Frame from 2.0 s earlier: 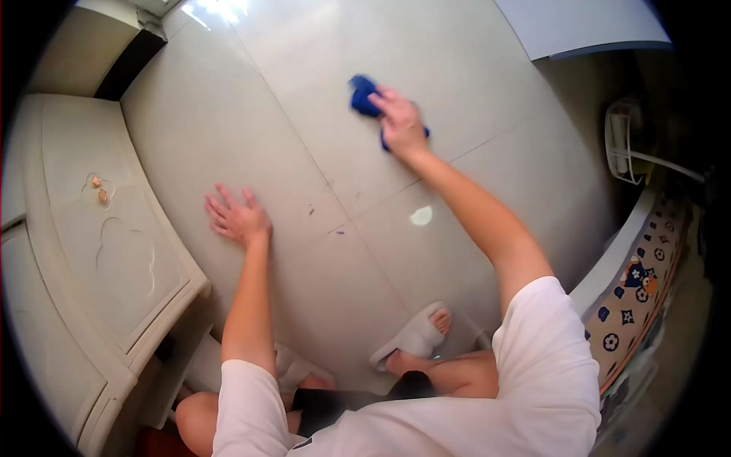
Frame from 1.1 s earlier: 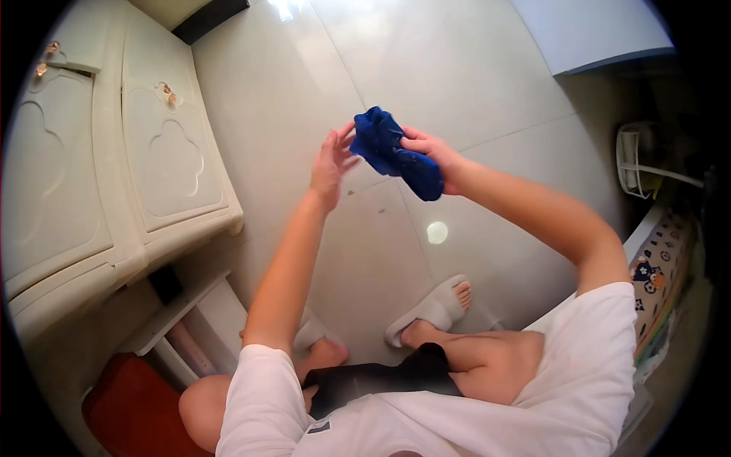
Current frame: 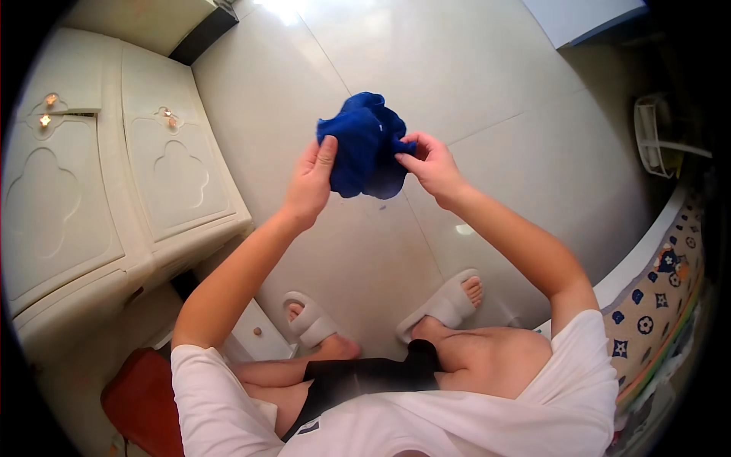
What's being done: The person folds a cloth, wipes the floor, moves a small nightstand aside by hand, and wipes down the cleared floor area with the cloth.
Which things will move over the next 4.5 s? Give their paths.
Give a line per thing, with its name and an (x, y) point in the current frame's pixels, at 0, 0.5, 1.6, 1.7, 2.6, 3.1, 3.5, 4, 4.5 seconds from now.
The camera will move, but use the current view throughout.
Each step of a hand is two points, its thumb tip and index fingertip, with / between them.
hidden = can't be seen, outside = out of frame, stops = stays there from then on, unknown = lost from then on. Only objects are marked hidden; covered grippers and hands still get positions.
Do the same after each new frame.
blue cloth: (364, 145) (357, 145) (396, 133) (393, 129) (413, 134) (396, 106) (364, 126) (378, 130) (431, 126)
left hand: (326, 133)/(345, 130) (320, 119)/(344, 116) (336, 121)/(341, 114) (324, 117)/(330, 111) (388, 163)/(386, 102) (360, 126)/(366, 101) (344, 101)/(377, 96) (364, 93)/(396, 111) (436, 163)/(416, 133)
right hand: (397, 153)/(396, 147) (398, 162)/(402, 120) (447, 118)/(441, 118) (456, 111)/(449, 111) (432, 106)/(409, 102) (463, 66)/(457, 65) (428, 131)/(435, 90) (392, 164)/(376, 135) (437, 97)/(430, 92)

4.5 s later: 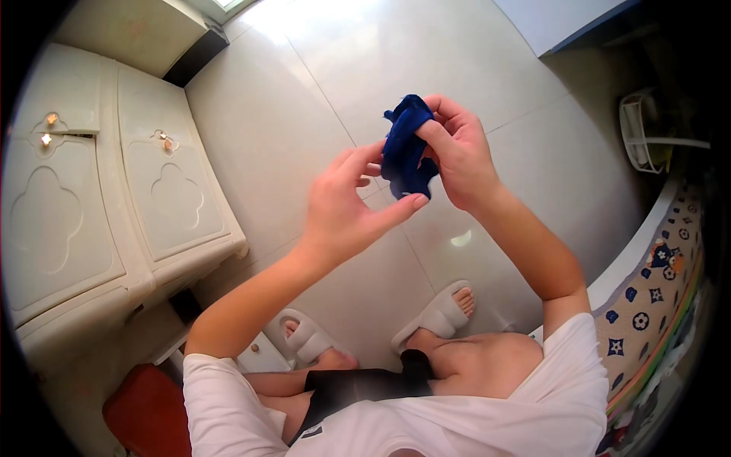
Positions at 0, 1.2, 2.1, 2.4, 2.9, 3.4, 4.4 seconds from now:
blue cloth: (408, 149) (334, 160) (326, 193) (318, 172) (330, 156) (364, 168) (352, 160)
left hand: (413, 184)/(394, 156) (317, 137)/(335, 144) (299, 176)/(316, 162) (276, 158)/(286, 149) (272, 137)/(280, 141) (275, 158)/(273, 130) (293, 179)/(292, 167)
right hand: (412, 120)/(406, 116) (345, 197)/(336, 175) (377, 192)/(368, 174) (388, 158)/(385, 147) (394, 107)/(392, 121) (418, 127)/(408, 96) (419, 181)/(394, 144)

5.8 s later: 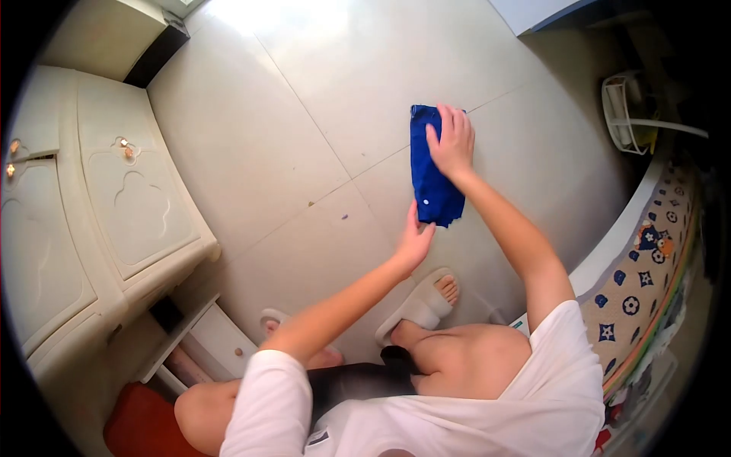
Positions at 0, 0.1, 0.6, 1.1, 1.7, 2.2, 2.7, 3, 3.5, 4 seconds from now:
blue cloth: (435, 167) (437, 166) (466, 122) (363, 143) (518, 150) (360, 109) (341, 60) (266, 100) (255, 86) (238, 139)
left hand: (434, 225)/(414, 199) (404, 241)/(392, 203) (265, 221)/(239, 208) (267, 221)/(240, 206) (268, 223)/(241, 208) (267, 224)/(241, 209) (270, 223)/(241, 208) stops
right hand: (428, 127)/(439, 104) (417, 153)/(435, 125) (447, 111)/(462, 88) (344, 160)/(333, 137) (515, 131)/(529, 121) (341, 120)/(328, 99) (322, 58)/(314, 38) (260, 115)/(240, 110) (242, 95)/(227, 87) (235, 152)/(213, 150)

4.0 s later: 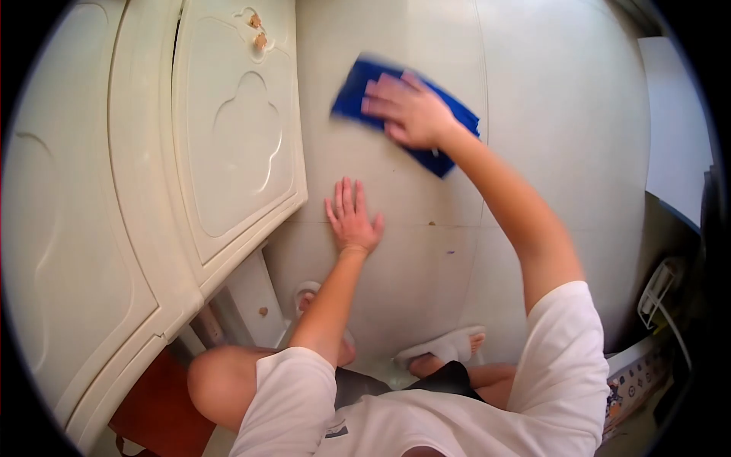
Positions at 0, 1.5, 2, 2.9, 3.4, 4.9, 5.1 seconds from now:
blue cloth: (404, 113) (403, 123) (519, 131) (543, 207) (485, 225) (548, 185) (506, 194)
left hand: (380, 215)/(356, 181) (328, 236)/(300, 222) stops
right hand: (391, 124)/(367, 104) (393, 128)/(368, 115) (516, 127)/(502, 100) (538, 213)/(538, 184) (481, 233)/(472, 211) (540, 186)/(541, 162) (494, 200)/(491, 175)

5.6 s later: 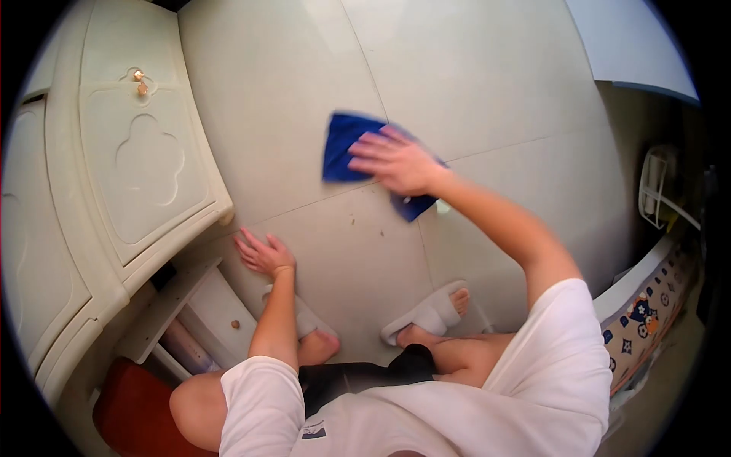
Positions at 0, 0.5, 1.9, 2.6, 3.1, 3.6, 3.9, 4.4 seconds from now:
blue cloth: (380, 160) (453, 69) (500, 214) (497, 215) (501, 223) (470, 264) (481, 300) (528, 242)
right hand: (381, 175)/(355, 163) (438, 57)/(438, 32) (486, 228)/(484, 205) (487, 227)/(485, 204) (494, 222)/(493, 203) (454, 261)/(467, 242) (486, 290)/(505, 290) (527, 226)/(542, 215)

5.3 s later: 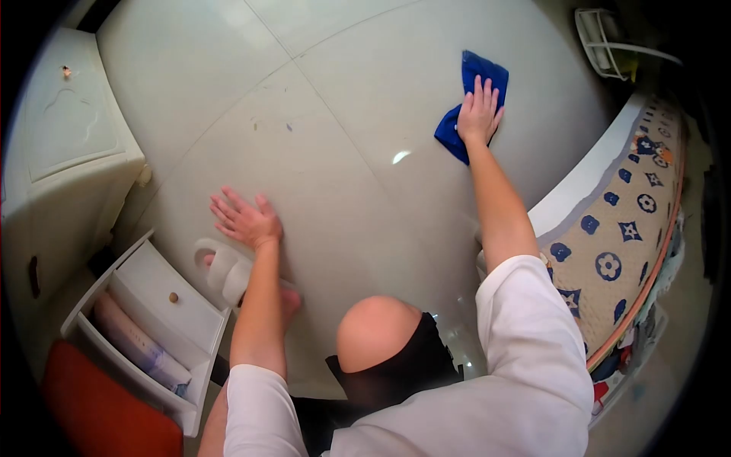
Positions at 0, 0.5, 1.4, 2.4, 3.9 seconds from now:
blue cloth: (475, 107) (486, 108) (482, 158) (448, 232) (376, 146)
right hand: (469, 94)/(480, 77) (482, 90)/(495, 78) (480, 144)/(495, 131) (448, 220)/(474, 217) (345, 133)/(385, 112)

